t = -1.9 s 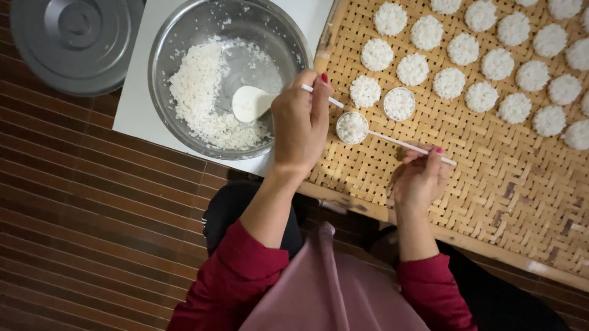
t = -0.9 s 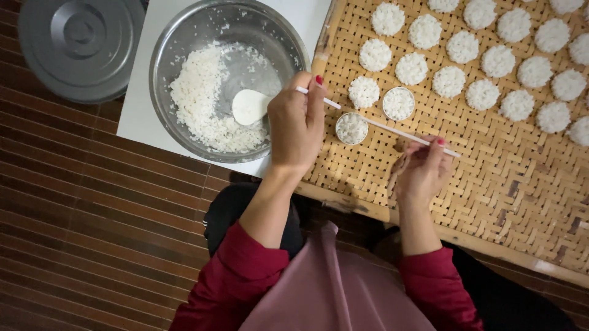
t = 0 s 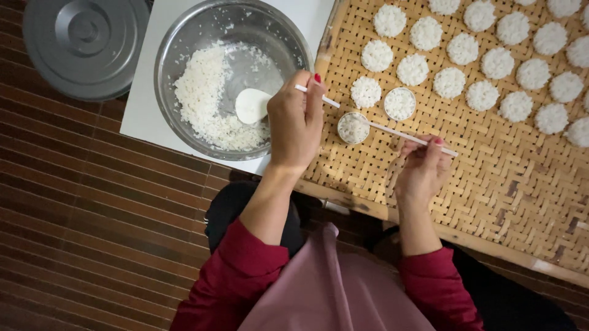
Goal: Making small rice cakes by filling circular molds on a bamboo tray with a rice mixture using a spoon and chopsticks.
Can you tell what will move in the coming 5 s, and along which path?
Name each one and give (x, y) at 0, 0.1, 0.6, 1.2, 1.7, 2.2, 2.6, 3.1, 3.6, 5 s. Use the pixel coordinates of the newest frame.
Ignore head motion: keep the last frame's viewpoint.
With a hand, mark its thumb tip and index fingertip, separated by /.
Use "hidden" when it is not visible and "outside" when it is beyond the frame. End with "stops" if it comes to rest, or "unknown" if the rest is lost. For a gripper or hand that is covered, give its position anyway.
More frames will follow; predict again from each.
white chopstick: (318, 97) (319, 95) (320, 95) (322, 95) (321, 97) (322, 97) (322, 97) (333, 97) (331, 100) (287, 103)
white chopstick: (407, 137) (409, 140) (411, 147) (415, 151) (414, 145) (415, 142) (420, 144) (423, 149) (414, 152) (292, 84)
left hand: (317, 75)/(324, 94) (318, 75)/(324, 94) (317, 75)/(325, 92) (318, 77)/(325, 91) (317, 79)/(325, 95) (318, 78)/(326, 95) (318, 78)/(328, 95) (327, 79)/(336, 95) (326, 80)/(334, 95) (252, 69)/(269, 76)
right hand: (442, 138)/(426, 137) (440, 140)/(425, 140) (442, 149)/(430, 149) (446, 154)/(430, 154) (447, 147)/(431, 147) (447, 146)/(432, 145) (456, 149)/(441, 146) (457, 152)/(445, 152) (439, 149)/(427, 150) (381, 119)/(411, 88)

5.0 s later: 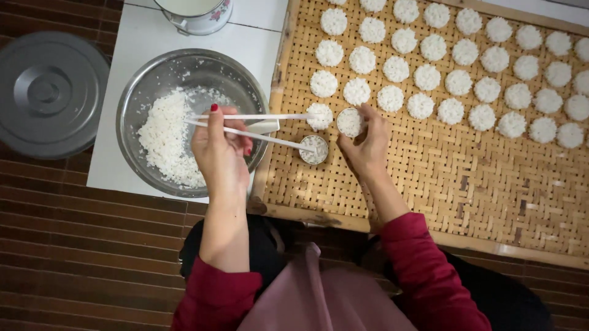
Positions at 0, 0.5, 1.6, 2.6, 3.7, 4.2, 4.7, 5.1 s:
white chopstick: (253, 117) (257, 116) (258, 116) (260, 117) (259, 117) (257, 117) (262, 119) (267, 120)
small ring mold: (351, 122) (350, 122) (350, 121) (351, 121) (356, 121) (349, 120) (347, 156) (343, 155)
left hand: (213, 108)/(230, 112) (209, 107)/(227, 112) (214, 107)/(232, 111) (217, 108)/(234, 112) (216, 108)/(234, 112) (214, 108)/(232, 112) (221, 108)/(239, 113) (229, 108)/(249, 113)
right hand: (342, 136)/(363, 106) (340, 135)/(362, 103) (364, 137)/(359, 130) (366, 143)/(350, 133) (348, 132)/(369, 112) (342, 130)/(363, 108) (337, 166)/(356, 147) (331, 165)/(355, 143)

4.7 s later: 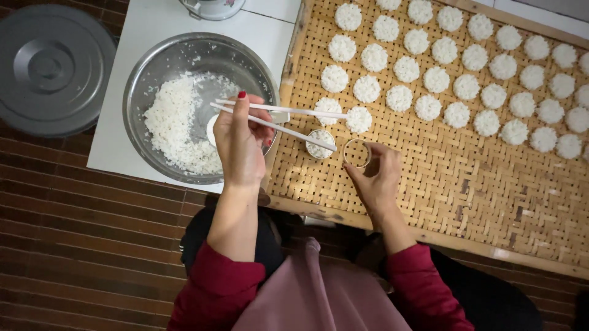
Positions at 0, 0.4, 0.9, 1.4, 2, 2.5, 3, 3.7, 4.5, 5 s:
white chopstick: (273, 126) (278, 126) (318, 157) (285, 139) (284, 136) (284, 137) (284, 136) (283, 135) (289, 138) (289, 137)
white chopstick: (281, 109) (286, 110) (352, 140) (363, 140) (363, 138) (373, 138) (382, 139) (402, 144) (408, 167) (404, 170)
left hand: (240, 95)/(257, 101) (249, 95)/(268, 103) (307, 114)/(320, 128) (262, 98)/(286, 112) (259, 96)/(282, 110) (261, 97)/(283, 111) (262, 96)/(284, 110) (263, 94)/(283, 110) (272, 97)/(290, 114) (274, 97)/(292, 113)
right hand: (345, 163)/(366, 145) (340, 161)/(366, 142) (383, 151)/(374, 140) (385, 142)/(369, 143) (386, 138)/(370, 142) (393, 139)/(377, 143) (402, 141)/(387, 146) (424, 142)/(408, 145) (432, 164)/(415, 169) (425, 169)/(410, 172)

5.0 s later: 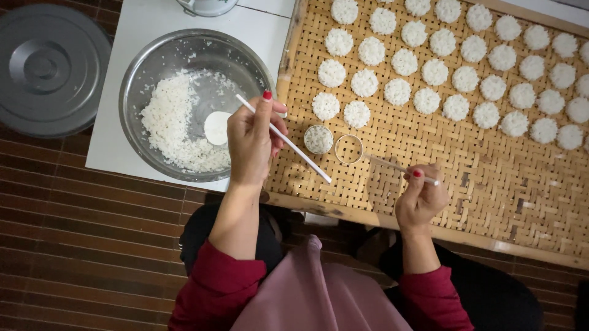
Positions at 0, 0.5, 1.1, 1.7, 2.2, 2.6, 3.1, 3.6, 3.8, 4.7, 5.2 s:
white chopstick: (283, 138) (292, 158) (179, 153) (128, 129) (124, 127) (123, 123) (124, 122) (125, 123) (125, 123) (134, 115) (254, 149)
white chopstick: (401, 169) (388, 167) (90, 94) (122, 115) (118, 113) (118, 109) (119, 110) (120, 111) (119, 111) (112, 78) (236, 80)
white plastic rice spoon: (219, 128) (219, 128) (214, 128) (169, 63) (192, 79) (170, 80) (195, 76) (161, 95) (154, 106) (344, 129) (367, 136)
left hand: (267, 98)/(286, 114) (301, 122)/(295, 135) (134, 90)/(185, 124) (148, 146)/(137, 135) (142, 144)/(138, 134) (141, 143)/(136, 132) (141, 144)/(137, 134) (142, 145)/(142, 139) (143, 144)/(143, 138) (137, 105)/(170, 104) (245, 101)/(286, 100)
right hand: (423, 168)/(407, 172) (412, 178)/(395, 177) (248, 121)/(243, 107) (206, 60)/(193, 51) (227, 82)/(220, 79) (211, 86)/(200, 76) (223, 86)/(228, 82) (192, 102)/(191, 94) (186, 113)/(188, 106) (370, 152)/(368, 137) (395, 157)/(391, 145)

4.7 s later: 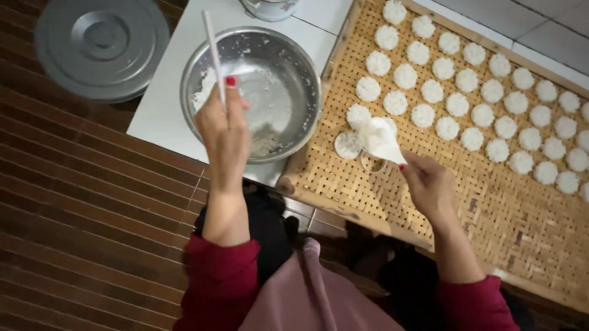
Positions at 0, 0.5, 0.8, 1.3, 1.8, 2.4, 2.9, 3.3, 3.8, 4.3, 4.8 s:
white chopstick: (221, 92) (318, 142) (318, 139) (316, 136) (315, 138) (313, 138) (311, 137) (305, 135) (286, 143) (371, 191) (381, 179)
white chopstick: (214, 57) (317, 79) (315, 76) (312, 73) (312, 76) (309, 75) (307, 74) (290, 75) (286, 100) (420, 172) (436, 191)
white plastic rice spoon: (384, 143) (396, 155) (398, 155) (406, 185) (404, 163) (395, 163) (398, 156) (399, 141) (340, 132) (285, 124) (285, 124)
left hand: (232, 83)/(248, 91) (326, 96)/(350, 106) (324, 96)/(346, 105) (322, 95)/(344, 105) (319, 97)/(342, 105) (318, 95)/(341, 106) (315, 95)/(336, 105) (302, 91)/(330, 101) (292, 92)/(319, 121) (392, 164)/(377, 186) (397, 174)/(394, 180)
right hand: (400, 168)/(399, 155) (417, 178)/(415, 166) (425, 179)/(419, 167) (441, 206)/(431, 191) (435, 185)/(426, 171) (425, 184)/(416, 170) (433, 175)/(421, 165) (425, 164)/(416, 154) (293, 122)/(297, 128) (440, 158)/(426, 161) (450, 189)/(441, 189)

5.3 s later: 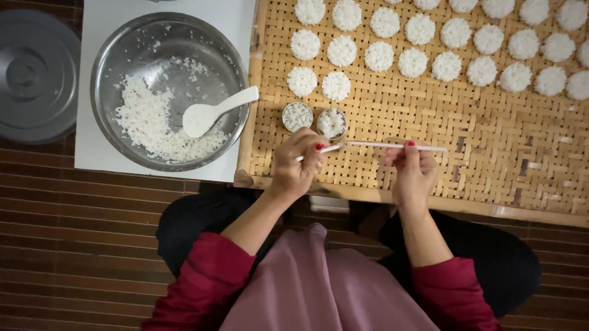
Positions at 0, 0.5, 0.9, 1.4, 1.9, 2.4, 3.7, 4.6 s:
white chopstick: (318, 153) (298, 145) (299, 147) (300, 148) (299, 147) (299, 144) (301, 145) (299, 140)
white chopstick: (396, 146) (386, 147) (383, 149) (380, 149) (376, 148) (372, 146) (383, 143) (373, 147)
left hand: (320, 143)/(329, 149) (301, 136)/(311, 141) (303, 135)/(310, 144) (308, 136)/(309, 147) (305, 134)/(308, 146) (306, 134)/(309, 146) (309, 133)/(311, 149) (301, 129)/(305, 145)
right hand: (413, 142)/(406, 145) (396, 145)/(385, 144) (396, 147)/(387, 147) (392, 146)/(384, 146) (386, 147)/(377, 145) (385, 145)/(377, 142) (398, 143)/(389, 141) (389, 146)/(381, 144)

